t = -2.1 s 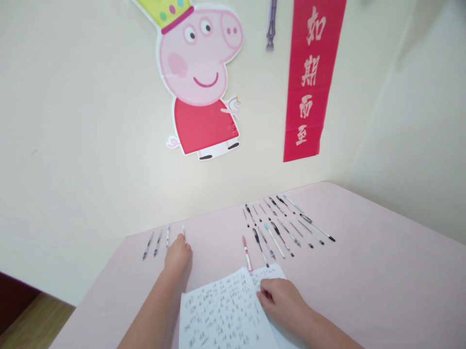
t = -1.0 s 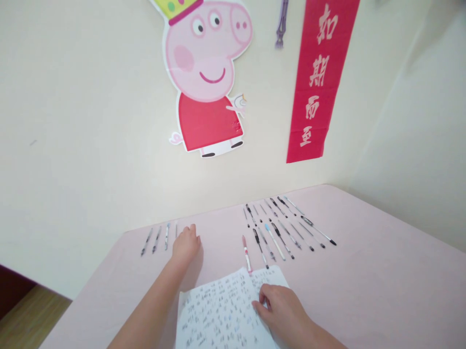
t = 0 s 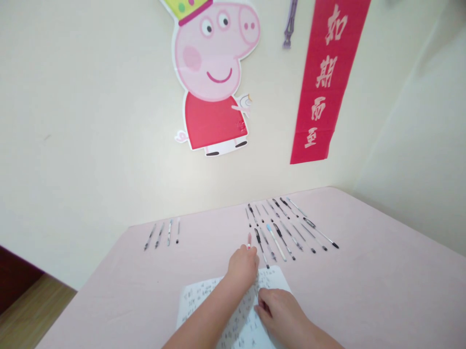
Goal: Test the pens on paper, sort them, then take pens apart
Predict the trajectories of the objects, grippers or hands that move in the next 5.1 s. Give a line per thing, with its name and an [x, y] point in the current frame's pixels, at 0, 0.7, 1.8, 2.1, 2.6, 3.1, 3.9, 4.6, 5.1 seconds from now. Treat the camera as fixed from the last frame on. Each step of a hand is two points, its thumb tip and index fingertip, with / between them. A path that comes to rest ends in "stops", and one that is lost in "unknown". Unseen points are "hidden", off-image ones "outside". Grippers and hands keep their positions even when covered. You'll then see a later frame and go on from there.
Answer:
pink and white pen: [249, 244] [200, 227] [186, 222] stops
thin pen refill with black end: [248, 217] [248, 217] [248, 217] [248, 217] [248, 217] [248, 213] [201, 222] [193, 224] [196, 225]
left hand: [254, 258]/[254, 257] [202, 237]/[204, 235] [187, 231]/[187, 232] [193, 231]/[193, 230] [244, 239]/[244, 238] [252, 223]/[248, 224] [201, 232]/[199, 235] [194, 235]/[191, 236] [239, 242]/[240, 236]

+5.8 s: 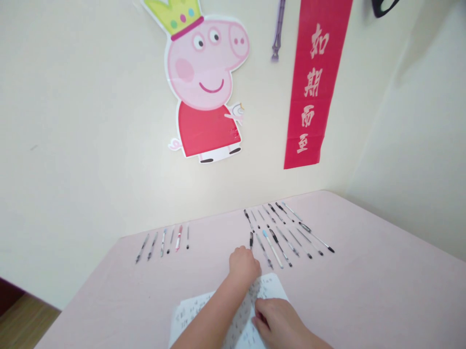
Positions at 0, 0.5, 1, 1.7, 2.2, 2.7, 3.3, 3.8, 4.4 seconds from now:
clear pen with black cap: [251, 245] [200, 233] [197, 230] [197, 234] stops
translucent grey pen: [264, 251] [264, 251] [264, 251] [264, 251] [264, 248] [260, 247] [194, 251] [135, 279] [132, 292]
left hand: [252, 259]/[250, 258] [203, 242]/[201, 244] [197, 240]/[196, 241] [231, 245]/[230, 240] [278, 277]/[273, 263] [263, 262]/[259, 264] [189, 271]/[193, 270] [129, 303]/[135, 300] [185, 273]/[186, 269]

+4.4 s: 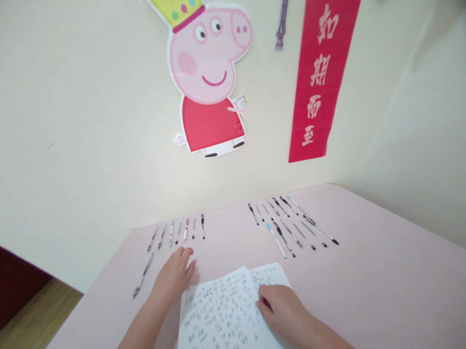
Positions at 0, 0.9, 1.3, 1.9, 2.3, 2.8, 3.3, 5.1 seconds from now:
white pen with blue cap: [277, 240] [272, 232] [266, 231] [176, 263] [159, 271] [157, 270] [155, 276] [155, 276]
clear pen with black cap: [253, 213] [253, 213] [253, 213] [253, 213] [253, 213] [253, 213] [253, 213] [171, 261]
left hand: [192, 261]/[193, 258] [281, 245]/[275, 244] [267, 245]/[263, 246] [176, 278]/[176, 286] [153, 286]/[156, 291] [154, 279]/[152, 285] [245, 291]/[247, 297] [285, 310]/[286, 309]
right hand: [262, 301]/[263, 310] [263, 302]/[259, 306] [264, 303]/[263, 308] [262, 301]/[264, 309] [262, 301]/[263, 308] [262, 300]/[264, 310] [262, 302]/[264, 308] [167, 286]/[172, 283]

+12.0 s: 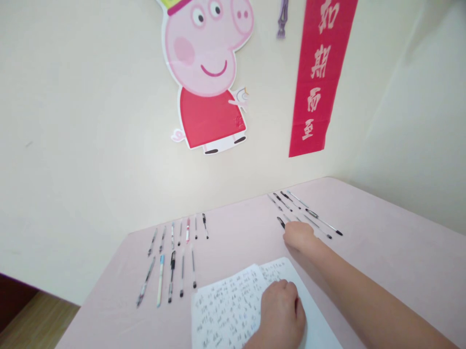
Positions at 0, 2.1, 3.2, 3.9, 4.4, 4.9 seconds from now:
clear pen with black cap and grip: [284, 227] [206, 262] stops
translucent grey pen: [275, 203] [275, 203] [256, 211] [214, 220] stops
left hand: [295, 302]/[298, 304] [299, 298]/[296, 292] [294, 301]/[298, 303] [298, 293]/[295, 284] unknown
right hand: [290, 234]/[289, 233] [228, 241]/[229, 243] [259, 224]/[258, 226] [217, 238]/[217, 238] [216, 236]/[215, 236] [222, 248]/[216, 241]

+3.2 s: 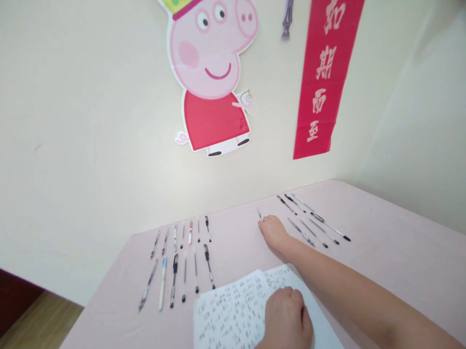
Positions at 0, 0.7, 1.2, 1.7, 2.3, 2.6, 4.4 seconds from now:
translucent grey pen: [260, 214] [217, 223] stops
translucent grey pen: [301, 233] [301, 233] [301, 233] [301, 233] [296, 226] [290, 227] [218, 263]
left hand: [300, 311]/[304, 313] [304, 302]/[301, 292] unknown
right hand: [263, 228]/[262, 229] [219, 241]/[220, 241] [219, 239]/[218, 239] [225, 252]/[218, 245] [303, 231]/[301, 228] [300, 236]/[297, 233] [234, 244]/[229, 235]

